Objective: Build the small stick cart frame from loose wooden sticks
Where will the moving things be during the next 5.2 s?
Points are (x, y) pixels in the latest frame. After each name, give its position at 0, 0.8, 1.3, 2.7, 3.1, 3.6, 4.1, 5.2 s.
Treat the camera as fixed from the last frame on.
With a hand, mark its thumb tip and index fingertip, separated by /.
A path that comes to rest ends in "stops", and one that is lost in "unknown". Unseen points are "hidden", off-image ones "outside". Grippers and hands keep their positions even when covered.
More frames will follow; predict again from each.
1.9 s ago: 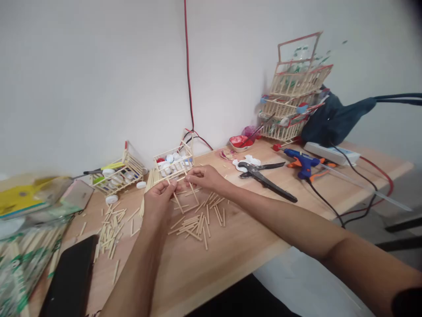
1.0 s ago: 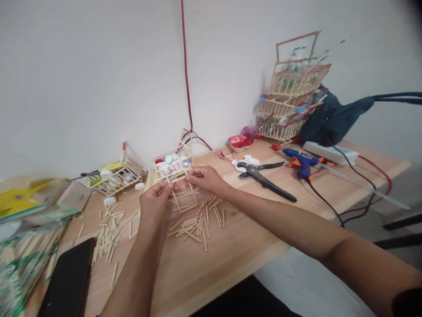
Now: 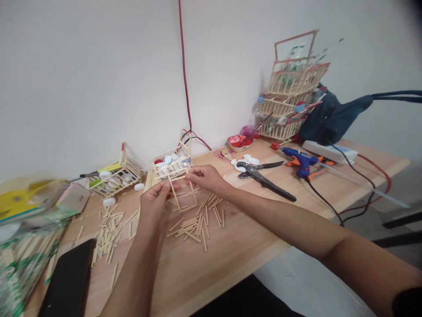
rectangular wooden stick frame: (182, 192) (182, 192) (183, 193) (184, 192) (184, 192) (184, 192) (184, 193) (170, 179)
left hand: (173, 181)/(175, 182) (173, 182)/(175, 181) (171, 182)/(158, 173) (165, 184)/(168, 183) (164, 184)/(167, 184) (164, 184)/(166, 184) (163, 185)/(166, 185) (146, 182)/(147, 179)
right hand: (186, 176)/(186, 182) (186, 176)/(185, 183) (186, 178)/(183, 180) (184, 182)/(183, 188) (185, 181)/(183, 188) (184, 181)/(183, 188) (184, 181)/(183, 188) (181, 184)/(182, 190)

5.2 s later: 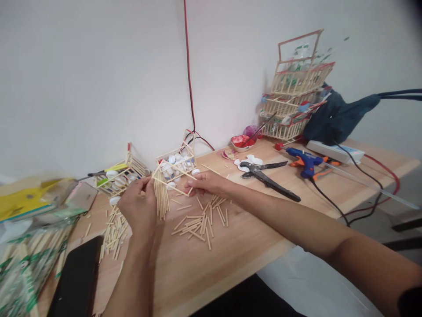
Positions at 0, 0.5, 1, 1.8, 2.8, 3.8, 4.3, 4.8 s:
rectangular wooden stick frame: (174, 178) (172, 176) (148, 172) (198, 200) (201, 201) (203, 202) (200, 197) (193, 191)
left hand: (151, 180)/(153, 178) (149, 181)/(150, 178) (134, 180)/(134, 177) (180, 191)/(184, 191) (183, 191)/(186, 192) (182, 191)/(187, 193) (179, 190)/(183, 190) (171, 184)/(173, 184)
right hand: (185, 183)/(186, 189) (188, 181)/(189, 185) (198, 208)/(197, 205) (192, 184)/(194, 185) (190, 190)/(192, 187) (191, 189)/(193, 186) (194, 175)/(195, 176) (198, 173)/(199, 182)

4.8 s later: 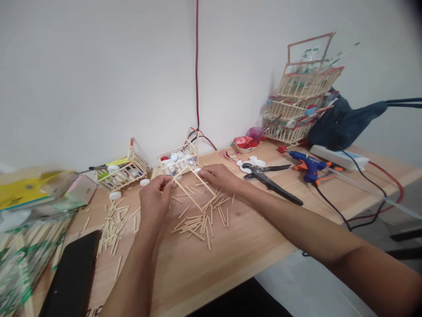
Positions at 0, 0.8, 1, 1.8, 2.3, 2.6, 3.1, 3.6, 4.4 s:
rectangular wooden stick frame: (194, 189) (189, 182) (191, 182) (203, 188) (206, 191) stops
left hand: (173, 182)/(175, 182) (169, 182)/(171, 182) (172, 183)/(175, 180) (181, 186)/(183, 189) (183, 188)/(185, 189) (183, 189)/(185, 193) (182, 191)/(184, 197) stops
right hand: (200, 172)/(200, 181) (191, 189)/(193, 195) (191, 192)/(196, 195) (197, 168)/(196, 178) (196, 170)/(197, 178) stops

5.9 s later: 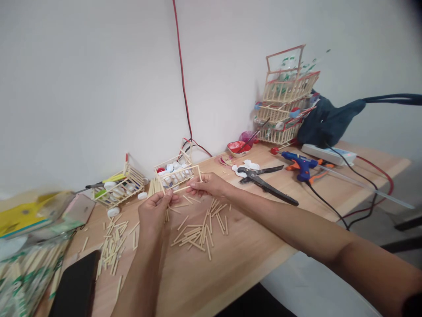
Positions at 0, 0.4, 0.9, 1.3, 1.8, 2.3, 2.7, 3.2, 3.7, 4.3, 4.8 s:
rectangular wooden stick frame: (180, 180) (180, 179) (181, 178) (181, 177) (182, 178) (181, 178) (188, 175) (197, 179) (189, 175) (173, 176) (187, 179)
left hand: (173, 191)/(172, 195) (172, 191)/(173, 194) (167, 189)/(169, 190) (170, 191)/(171, 193) (170, 193)/(172, 198) (169, 190)/(171, 194) (177, 191)/(178, 194) (183, 189)/(183, 196) (183, 193)/(180, 199) (172, 190)/(167, 192) (186, 195)/(182, 194)
right hand: (190, 185)/(189, 186) (188, 185)/(188, 186) (190, 181)/(191, 184) (190, 181)/(191, 183) (191, 182)/(191, 185) (190, 179)/(189, 181) (185, 187)/(189, 196) (186, 186)/(197, 197) (186, 191)/(191, 200) (195, 201)/(195, 199) (192, 190)/(193, 193)

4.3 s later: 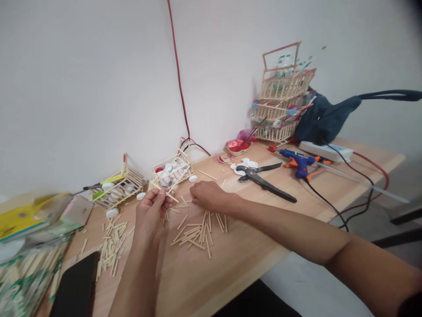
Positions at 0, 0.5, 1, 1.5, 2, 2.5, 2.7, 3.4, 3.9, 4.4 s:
rectangular wooden stick frame: (171, 175) (186, 178) (199, 182) (199, 183) (198, 182) (199, 183) (199, 183) (198, 182) (192, 181) (182, 175)
short wooden stick: hidden (186, 185) (188, 189) (188, 190) (188, 189) (187, 189) (188, 189) (188, 187) (187, 185) (185, 199)
left hand: (170, 189)/(165, 192) (185, 194)/(181, 194) (195, 197)/(194, 197) (196, 198)/(193, 197) (196, 197)/(193, 197) (196, 198)/(193, 197) (196, 198)/(193, 197) (196, 197)/(192, 196) (190, 195)/(185, 194) (176, 192)/(173, 189)
right hand: (194, 200)/(194, 198) (191, 190)/(192, 192) (191, 192)/(192, 193) (192, 192)/(194, 195) (191, 192)/(193, 194) (191, 192)/(194, 194) (191, 191)/(193, 193) (192, 190)/(195, 192) (191, 189)/(193, 192) (190, 202)/(195, 203)

